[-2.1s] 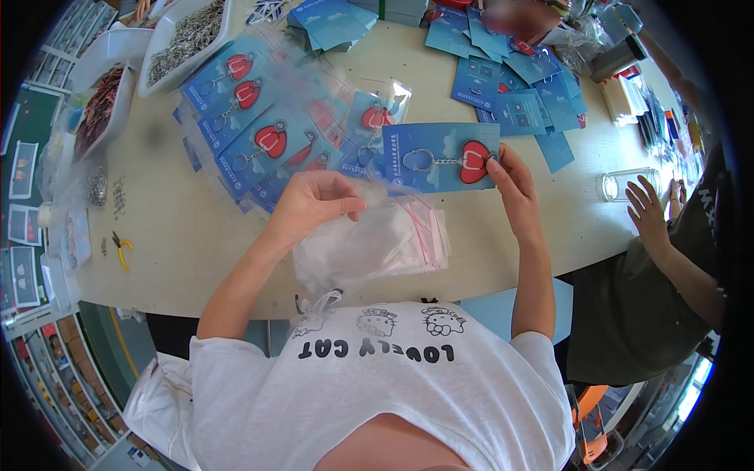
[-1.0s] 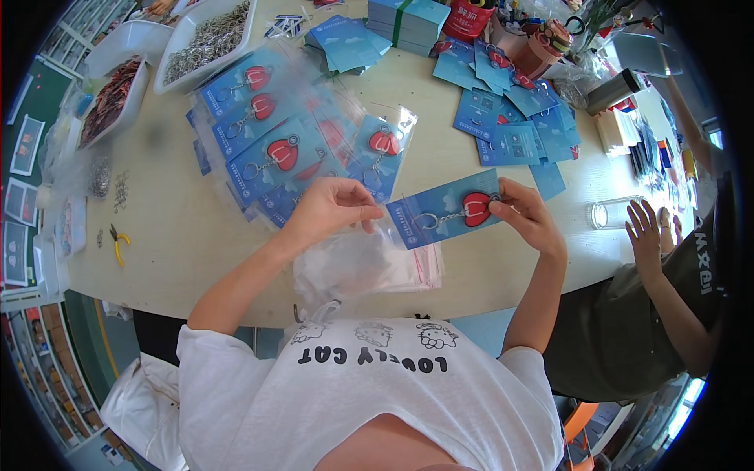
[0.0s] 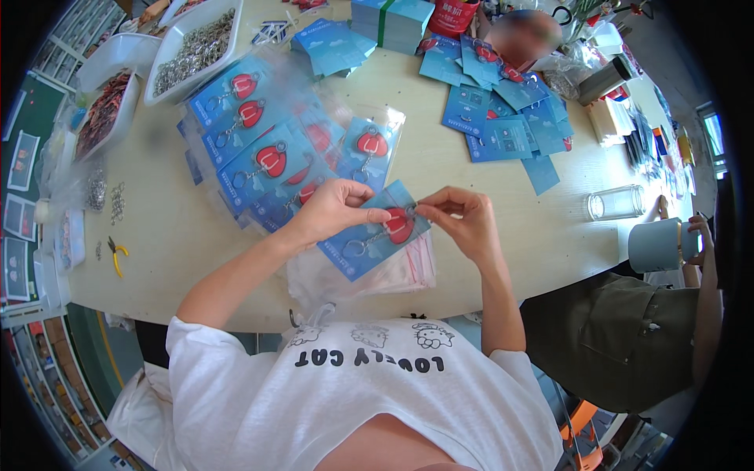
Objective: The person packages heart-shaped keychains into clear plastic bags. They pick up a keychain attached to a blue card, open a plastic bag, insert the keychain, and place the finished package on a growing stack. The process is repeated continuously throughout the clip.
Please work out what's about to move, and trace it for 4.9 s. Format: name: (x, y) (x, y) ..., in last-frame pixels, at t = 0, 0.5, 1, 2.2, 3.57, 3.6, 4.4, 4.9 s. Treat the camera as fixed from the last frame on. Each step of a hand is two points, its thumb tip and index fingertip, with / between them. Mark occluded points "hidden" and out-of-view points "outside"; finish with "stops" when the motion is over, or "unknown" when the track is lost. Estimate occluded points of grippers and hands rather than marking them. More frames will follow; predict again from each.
blue card with red heart keychain: (372, 232) (363, 251) (363, 244) (229, 131) stops
clear plastic bag: (369, 234) (365, 252) (366, 243) (231, 128) stops
blue card with red heart keychain: hidden hidden hidden (440, 109) (414, 171) (413, 174) (375, 198) (376, 196)
clear plastic bag: hidden hidden hidden hidden (375, 255) (375, 255) (360, 234) (358, 229)
left hand: (388, 217)/(387, 212) (393, 239)/(397, 229) (378, 252)/(379, 229) (401, 67)/(419, 75) (361, 246)/(347, 220) (359, 246)/(345, 223) (352, 218)/(349, 215) (342, 207)/(345, 206)
right hand: (422, 211)/(421, 207) (407, 247)/(397, 228) (412, 237)/(404, 232) (462, 104)/(450, 98) (451, 187)/(445, 177) (453, 189)/(446, 179) (401, 209)/(400, 192) (393, 215)/(399, 194)

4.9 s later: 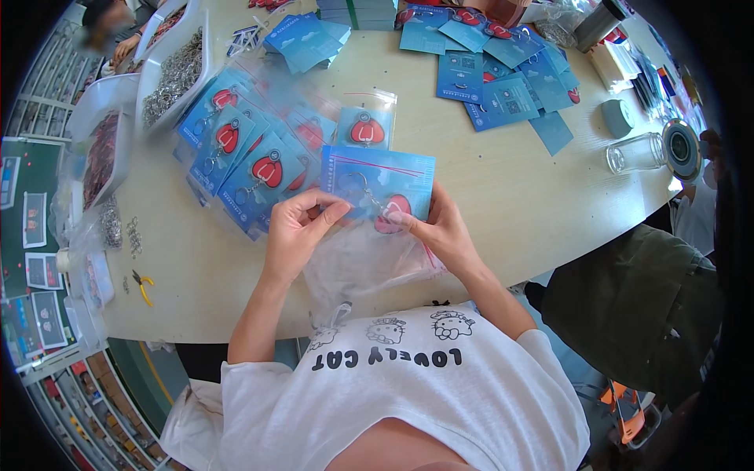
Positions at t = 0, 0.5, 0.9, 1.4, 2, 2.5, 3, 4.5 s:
blue card with red heart keychain: (377, 188) (428, 181) (449, 162) (417, 157) (368, 228) (353, 236) (358, 249) (215, 143)
clear plastic bag: (365, 224) (362, 250) (353, 243) (343, 232) (350, 245) (353, 238) (363, 247) (217, 139)
left hand: (342, 207)/(346, 205) (345, 240)/(352, 230) (339, 229)/(338, 219) (338, 224)/(338, 205) (368, 219)/(366, 207) (372, 215)/(370, 201) (382, 236)/(377, 215) (409, 51)/(419, 55)
right hand: (397, 206)/(401, 181) (463, 176)/(454, 180) (489, 167)/(480, 171) (467, 153)/(460, 157) (399, 213)/(408, 213) (404, 222)/(409, 217) (401, 245)/(395, 240) (466, 30)/(452, 9)

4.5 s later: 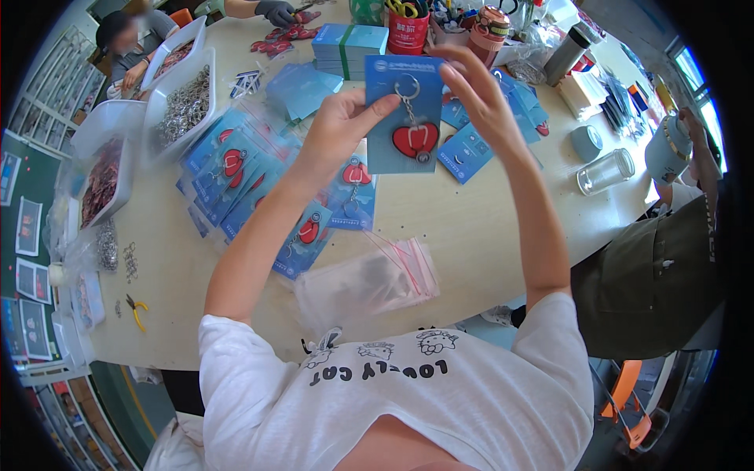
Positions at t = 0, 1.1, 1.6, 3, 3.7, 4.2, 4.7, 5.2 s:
blue card with red heart keychain: (403, 114) (419, 198) (405, 231) (350, 285) (224, 181) stops
clear plastic bag: (365, 284) (357, 283) (340, 285) (355, 283) (226, 178) stops
blue card with red heart keychain: hidden hidden hidden hidden (458, 123) (387, 145) (366, 152) (366, 182)
left hand: (395, 98)/(403, 101) (343, 265)/(341, 258) (355, 258)/(354, 256) (374, 269)/(377, 244) (353, 128)/(349, 106) (389, 120)/(382, 122) (362, 130)/(358, 136) (353, 175)/(354, 171)
right hand: (440, 78)/(430, 61) (460, 193)/(452, 187) (436, 207)/(427, 203) (390, 276)/(384, 266) (474, 131)/(465, 119) (408, 172)/(418, 134) (403, 176)/(413, 165) (408, 182)/(395, 180)

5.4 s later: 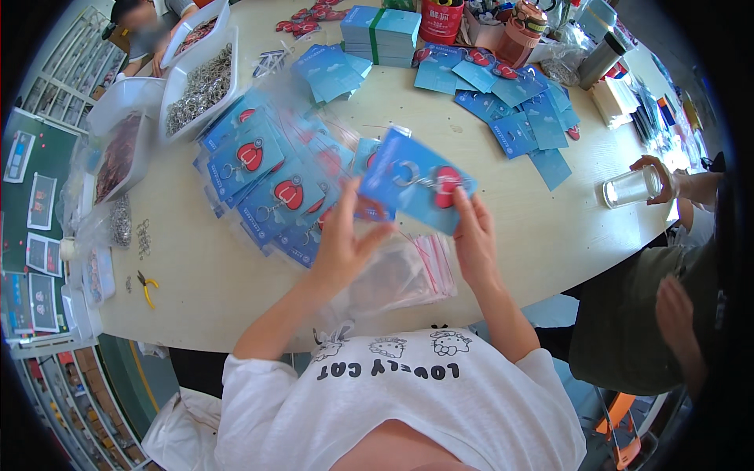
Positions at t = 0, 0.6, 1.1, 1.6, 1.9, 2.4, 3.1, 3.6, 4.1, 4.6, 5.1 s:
blue card with red heart keychain: (417, 183) (456, 180) (446, 182) (455, 175) (446, 212) (396, 243) (381, 260) (281, 204) (284, 251) stops
clear plastic bag: (389, 276) (385, 274) (371, 273) (365, 250) (372, 261) (371, 263) (385, 259) (285, 200) (287, 247) stops
blue card with red heart keychain: hidden hidden hidden hidden hidden (514, 134) (514, 134) (514, 134) (526, 82) (448, 156) (395, 119)
left hand: (393, 221)/(379, 196) (376, 267)/(366, 244) (371, 249)/(369, 247) (382, 238)/(380, 234) (388, 242)/(384, 239) (394, 242)/(392, 235) (397, 257)/(400, 243) (298, 188)/(293, 162) (351, 118)/(360, 113) (431, 118)/(444, 136) (366, 115)/(392, 122)
right hand: (460, 188)/(440, 185) (486, 193)/(475, 189) (481, 191)/(467, 182) (490, 178)/(477, 173) (477, 194)/(477, 196) (425, 224)/(429, 221) (422, 248)/(415, 224) (502, 118)/(501, 95) (534, 115)/(526, 99) (475, 180)/(461, 161) (421, 180)/(427, 153)

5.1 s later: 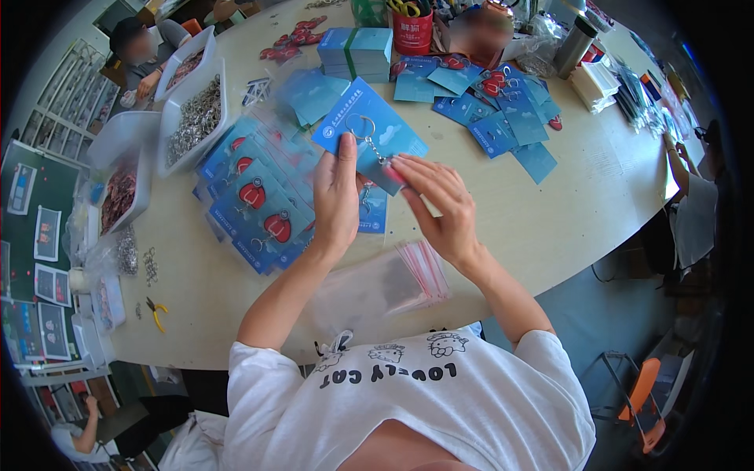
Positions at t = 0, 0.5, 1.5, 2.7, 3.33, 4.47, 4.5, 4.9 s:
blue card with red heart keychain: (370, 135) (378, 167) (430, 208) (387, 297) (249, 195) (268, 199) stops
clear plastic bag: (377, 288) (377, 288) (359, 277) (388, 295) (252, 191) (270, 195) stops
blue card with red heart keychain: hidden hidden hidden (448, 76) (449, 70) (382, 119) (382, 121) (370, 116)
left hand: (343, 135)/(369, 138) (385, 209)/(372, 178) (368, 260)/(368, 259) (402, 281)/(404, 246) (263, 166)/(261, 138) (364, 87)/(377, 89) (362, 89)/(373, 90) (335, 95)/(348, 92)
right hand: (401, 190)/(403, 163) (440, 178)/(418, 183) (471, 195)/(468, 210) (417, 277)/(420, 267) (450, 80)/(466, 85) (410, 134)/(412, 110) (406, 137)/(410, 110) (389, 139)/(399, 119)

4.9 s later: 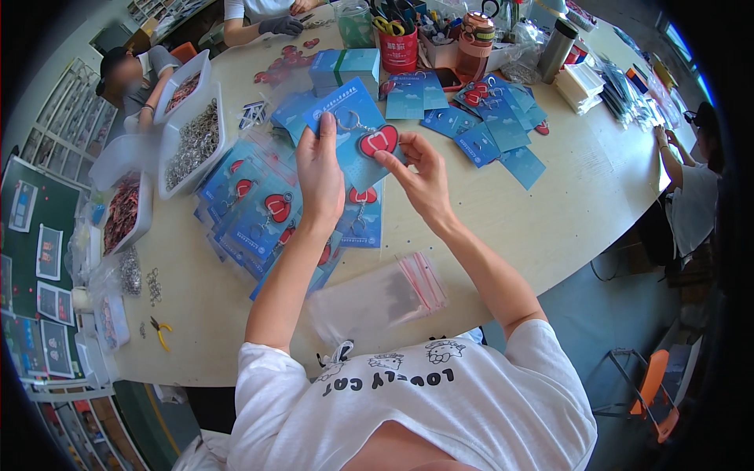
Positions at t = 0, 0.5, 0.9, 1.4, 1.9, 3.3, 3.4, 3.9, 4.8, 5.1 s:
blue card with red heart keychain: (357, 135) (342, 141) (363, 173) (387, 201) (399, 199) (428, 204) (421, 208) (411, 236) (369, 278) (359, 297)
clear plastic bag: (377, 299) (377, 299) (377, 299) (377, 299) (377, 299) (356, 289) (352, 286) (345, 287) (366, 288) (370, 295)
left hand: (325, 117)/(337, 113) (312, 128)/(325, 119) (339, 172)/(337, 156) (381, 268)/(370, 236) (380, 285)/(362, 258) (356, 272)/(356, 263) (354, 268)/(354, 266) (362, 262)/(362, 260) (389, 279)/(390, 269) (395, 288)/(398, 274)
right hand: (377, 156)/(386, 137) (394, 187)/(387, 162) (410, 180)/(400, 186) (428, 214)/(421, 219) (430, 218)/(425, 215) (471, 206)/(463, 206) (464, 208)/(455, 206) (455, 224)/(450, 216) (419, 261)/(421, 248) (425, 283)/(417, 277)

